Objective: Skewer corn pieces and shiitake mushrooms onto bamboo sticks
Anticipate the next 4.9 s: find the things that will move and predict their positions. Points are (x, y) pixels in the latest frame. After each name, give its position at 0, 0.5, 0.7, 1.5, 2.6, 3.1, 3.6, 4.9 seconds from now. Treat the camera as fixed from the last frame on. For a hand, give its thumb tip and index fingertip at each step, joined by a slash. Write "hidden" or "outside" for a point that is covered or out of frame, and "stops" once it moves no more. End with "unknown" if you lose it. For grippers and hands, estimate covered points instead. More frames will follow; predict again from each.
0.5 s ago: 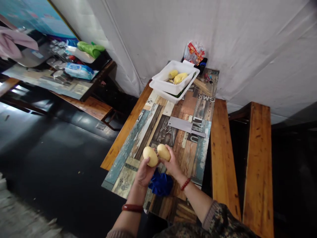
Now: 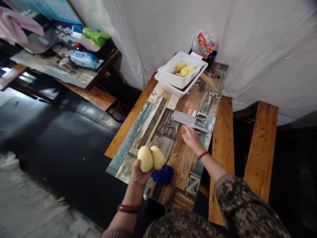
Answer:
peeled potato: (145, 159) (126, 195) (114, 224) outside outside outside outside outside
peeled potato: (158, 157) (141, 189) (133, 212) outside outside outside outside outside
steel cleaver: (187, 120) (189, 129) (181, 138) hidden outside outside outside outside
blue cloth: (163, 175) (163, 175) (163, 175) hidden outside outside outside outside
left hand: (138, 156)/(150, 151) (120, 193)/(131, 184) (110, 220)/(124, 207) outside outside outside outside outside
right hand: (184, 136)/(183, 128) (190, 143)/(192, 141) (181, 159)/(185, 153) unknown

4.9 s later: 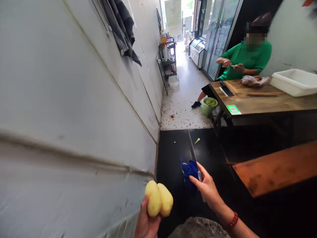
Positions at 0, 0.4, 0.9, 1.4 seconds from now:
peeled potato: (153, 198) (156, 117) (160, 82) (166, 61)
peeled potato: (165, 200) (164, 118) (165, 84) (170, 62)
steel cleaver: (194, 153) (176, 96) (177, 70) (178, 52)
blue cloth: (190, 174) (173, 104) (173, 76) (176, 57)
left hand: (151, 194)/(152, 190) (153, 116)/(155, 116) (160, 81)/(161, 82) (166, 60)/(167, 61)
right hand: (191, 173)/(194, 160) (172, 102)/(175, 101) (172, 74)/(176, 75) (176, 55)/(178, 56)

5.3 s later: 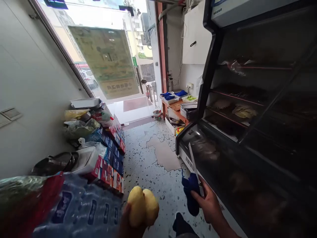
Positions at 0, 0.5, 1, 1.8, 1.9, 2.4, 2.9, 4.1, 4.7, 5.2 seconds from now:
peeled potato: (136, 206) (122, 138) (124, 110) (126, 95) (127, 94) (132, 88) (139, 86) (137, 84) stops
peeled potato: (150, 207) (129, 137) (128, 111) (129, 96) (129, 95) (133, 89) (139, 87) (136, 85) stops
steel cleaver: (194, 165) (153, 120) (147, 106) (142, 95) (142, 94) (142, 92) (145, 89) (139, 90) (140, 92) (139, 93)
blue cloth: (191, 192) (151, 129) (143, 112) (139, 98) (138, 97) (139, 92) (142, 90) (136, 91) (136, 92) (135, 94)
glass door with poster: (106, 64) (106, 64) (106, 64) (106, 64) (106, 64) (106, 64) (137, 79) (133, 77) (134, 77) (130, 77)
left hand: (137, 192)/(144, 186) (122, 135)/(124, 135) (123, 108)/(126, 109) (126, 94)/(128, 96) (126, 93)/(129, 94) (132, 87)/(133, 88) (139, 85)/(141, 86) (138, 83)/(138, 85) stops
right hand: (192, 188)/(196, 174) (151, 126)/(155, 124) (142, 109)/(148, 110) (139, 95)/(143, 97) (138, 95)/(142, 97) (139, 91)/(143, 92) (142, 89)/(145, 90) (136, 89)/(138, 92) (136, 91)/(139, 93) (135, 93)/(137, 94)

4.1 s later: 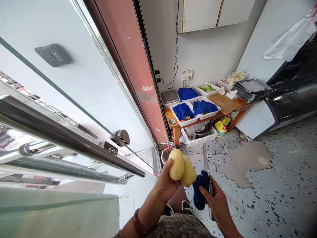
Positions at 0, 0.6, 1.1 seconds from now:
peeled potato: (176, 164) (154, 166) (100, 180)
peeled potato: (187, 172) (164, 172) (110, 183)
steel cleaver: (206, 165) (187, 171) (152, 189)
blue cloth: (201, 188) (182, 194) (155, 214)
glass door with poster: (57, 202) (42, 198) outside
left hand: (172, 158)/(180, 159) (149, 162)/(157, 161) (92, 177)/(107, 173)
right hand: (201, 184)/(207, 174) (183, 192)/(190, 179) (157, 217)/(158, 198)

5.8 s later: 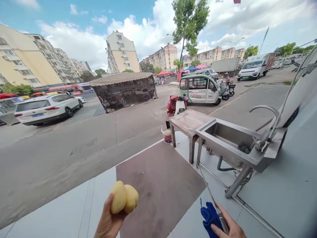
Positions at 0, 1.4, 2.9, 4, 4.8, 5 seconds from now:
peeled potato: (118, 196) (47, 224) (211, 121) (227, 132) stops
peeled potato: (130, 198) (65, 223) (213, 127) (234, 139) stops
steel cleaver: (210, 194) (171, 186) (243, 114) (238, 119) (238, 123) (236, 121)
blue cloth: (211, 218) (168, 213) (236, 119) (238, 111) stops
left hand: (118, 191)/(121, 186) (50, 213)/(58, 209) (215, 113)/(216, 116) unknown
right hand: (214, 218)/(214, 199) (170, 212)/(176, 194) (237, 124)/(244, 118) (232, 126)/(238, 123) (244, 122)/(244, 119) (250, 123)/(252, 121)

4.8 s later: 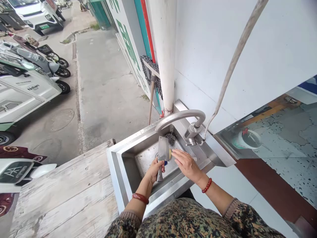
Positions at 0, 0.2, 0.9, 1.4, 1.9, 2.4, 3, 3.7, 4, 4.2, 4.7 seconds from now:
steel cleaver: (163, 151) (158, 150) (157, 152) (159, 148) (162, 147) (156, 144) (147, 157) (147, 161) (152, 156) (153, 155) (152, 153)
left hand: (166, 161)/(162, 161) (161, 161)/(157, 161) (160, 162)/(157, 162) (164, 157)/(160, 157) (166, 154)/(162, 154) (153, 157)/(154, 149) (134, 175)/(136, 172) (137, 181)/(138, 177) (149, 166)/(144, 170) (151, 162)/(148, 167) (150, 165)/(148, 165)
right hand: (180, 157)/(172, 151) (184, 149)/(179, 141) (183, 149)/(177, 149) (181, 150)/(177, 151) (180, 149)/(176, 149) (172, 151)/(166, 149) (153, 163)/(149, 151) (157, 164)/(152, 153) (172, 152)/(169, 145) (171, 145)/(168, 139) unknown

